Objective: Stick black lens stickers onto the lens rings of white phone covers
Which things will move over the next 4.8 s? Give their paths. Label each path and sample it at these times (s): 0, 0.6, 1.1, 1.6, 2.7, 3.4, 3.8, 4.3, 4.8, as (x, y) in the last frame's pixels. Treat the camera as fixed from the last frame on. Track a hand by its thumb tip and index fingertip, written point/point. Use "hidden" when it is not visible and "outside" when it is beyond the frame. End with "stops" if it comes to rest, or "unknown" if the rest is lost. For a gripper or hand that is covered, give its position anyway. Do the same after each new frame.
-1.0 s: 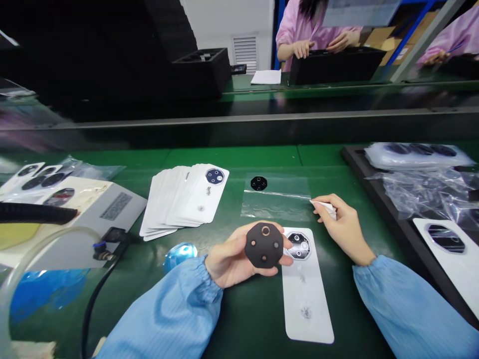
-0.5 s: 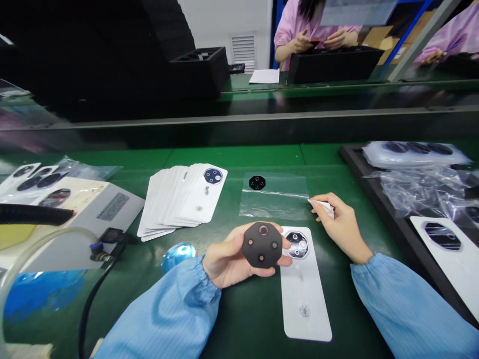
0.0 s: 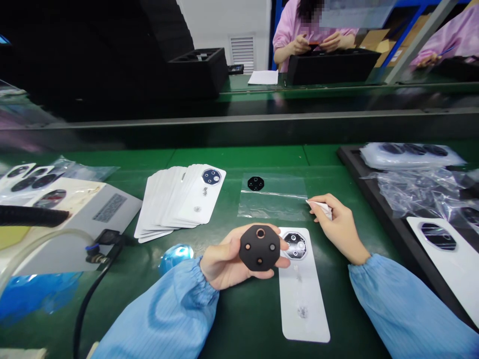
black octagonal lens sticker: (260, 248) (275, 256) (277, 254) (276, 252) (285, 261) (293, 250) (296, 245) stops
white wiping cloth: (322, 208) (313, 266) (309, 269) (314, 270) (302, 279) (341, 228) (327, 243) (319, 250) (318, 250)
left hand: (242, 244)/(277, 232) (261, 250)/(290, 241) (268, 254)/(289, 238) (266, 251)/(287, 234) (278, 263)/(297, 242) (284, 253)/(284, 223) (292, 260)/(298, 233) (295, 257)/(300, 230) (295, 256)/(299, 231)
right hand: (311, 204)/(308, 205) (305, 266)/(296, 256) (302, 268)/(290, 258) (306, 266)/(293, 258) (299, 273)/(284, 269) (330, 226)/(322, 224) (318, 256)/(311, 234) (310, 275)/(305, 234) (311, 275)/(305, 236)

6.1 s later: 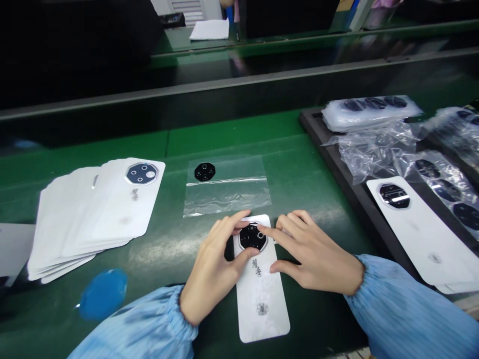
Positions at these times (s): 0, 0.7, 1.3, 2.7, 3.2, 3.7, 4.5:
black octagonal lens sticker: (252, 237) (252, 238) (248, 238) (403, 200) (412, 201) stops
white phone cover: (260, 278) (260, 278) (260, 278) (433, 246) (450, 250) stops
white phone cover: (129, 199) (129, 199) (129, 199) (129, 199) (120, 198) (214, 284) (238, 297)
white wiping cloth: hidden hidden (278, 224) (475, 218) (267, 202) (270, 213) (252, 242)
blue protective film: (141, 174) (141, 174) (141, 174) (141, 174) (130, 168) (217, 241) (231, 254)
left hand: (252, 247)/(250, 212) (253, 250)/(252, 213) (256, 261)/(245, 215) (229, 241)/(237, 236) (97, 193)/(82, 186) (197, 289)/(182, 253) (224, 239)/(228, 241)
right hand: (269, 266)/(258, 229) (267, 266)/(255, 234) (266, 238)/(257, 208) (436, 216)/(443, 211) (248, 208)/(251, 204) (246, 230)/(246, 202) (244, 277)/(232, 233)

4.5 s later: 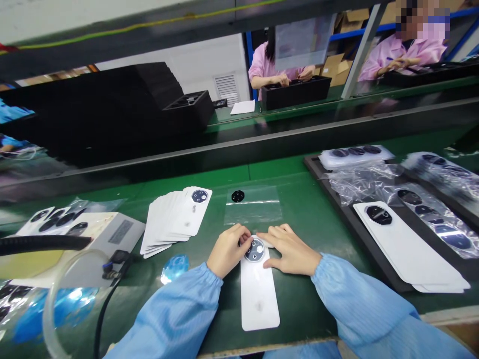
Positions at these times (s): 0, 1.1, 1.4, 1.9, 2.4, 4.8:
white phone cover: (258, 282) (258, 282) (258, 282) (258, 282) (257, 281) outside
blue protective film: (254, 250) (257, 252) (254, 265) (176, 269) (170, 271) (170, 271)
left hand: (250, 238)/(252, 240) (245, 253)/(252, 258) (239, 270)/(245, 276) (169, 270)/(165, 266) (257, 282)/(249, 239) outside

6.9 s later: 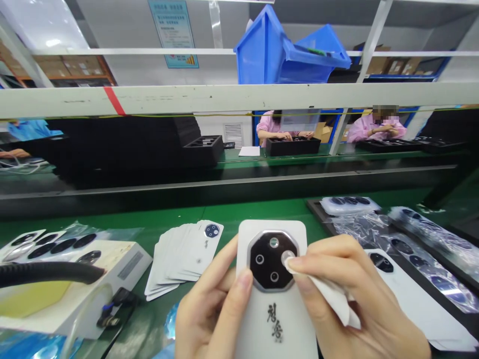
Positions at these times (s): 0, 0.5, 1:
white wiping cloth: (329, 293) (292, 296) (326, 292)
right hand: (299, 271)/(292, 270) (291, 279)/(266, 265) (294, 272)/(288, 274)

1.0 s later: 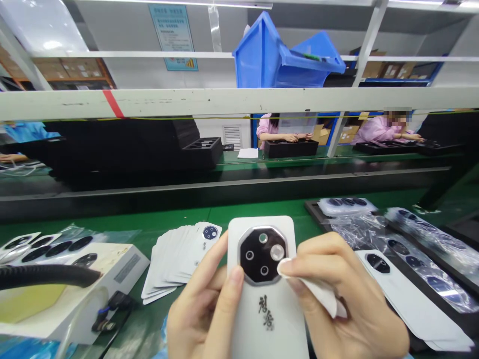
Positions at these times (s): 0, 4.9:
white phone cover: (265, 310) (308, 200)
white wiping cloth: (318, 291) (369, 256)
right hand: (288, 272)/(281, 274) (321, 239)/(311, 230)

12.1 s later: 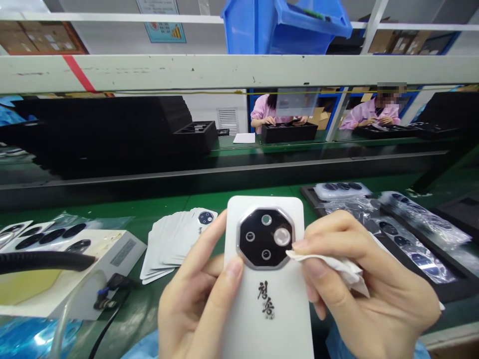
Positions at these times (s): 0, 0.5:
white wiping cloth: (337, 267) (329, 275)
left hand: (242, 246)/(229, 217) (253, 251)/(236, 219)
right hand: (304, 253)/(297, 251) (301, 264)/(289, 256)

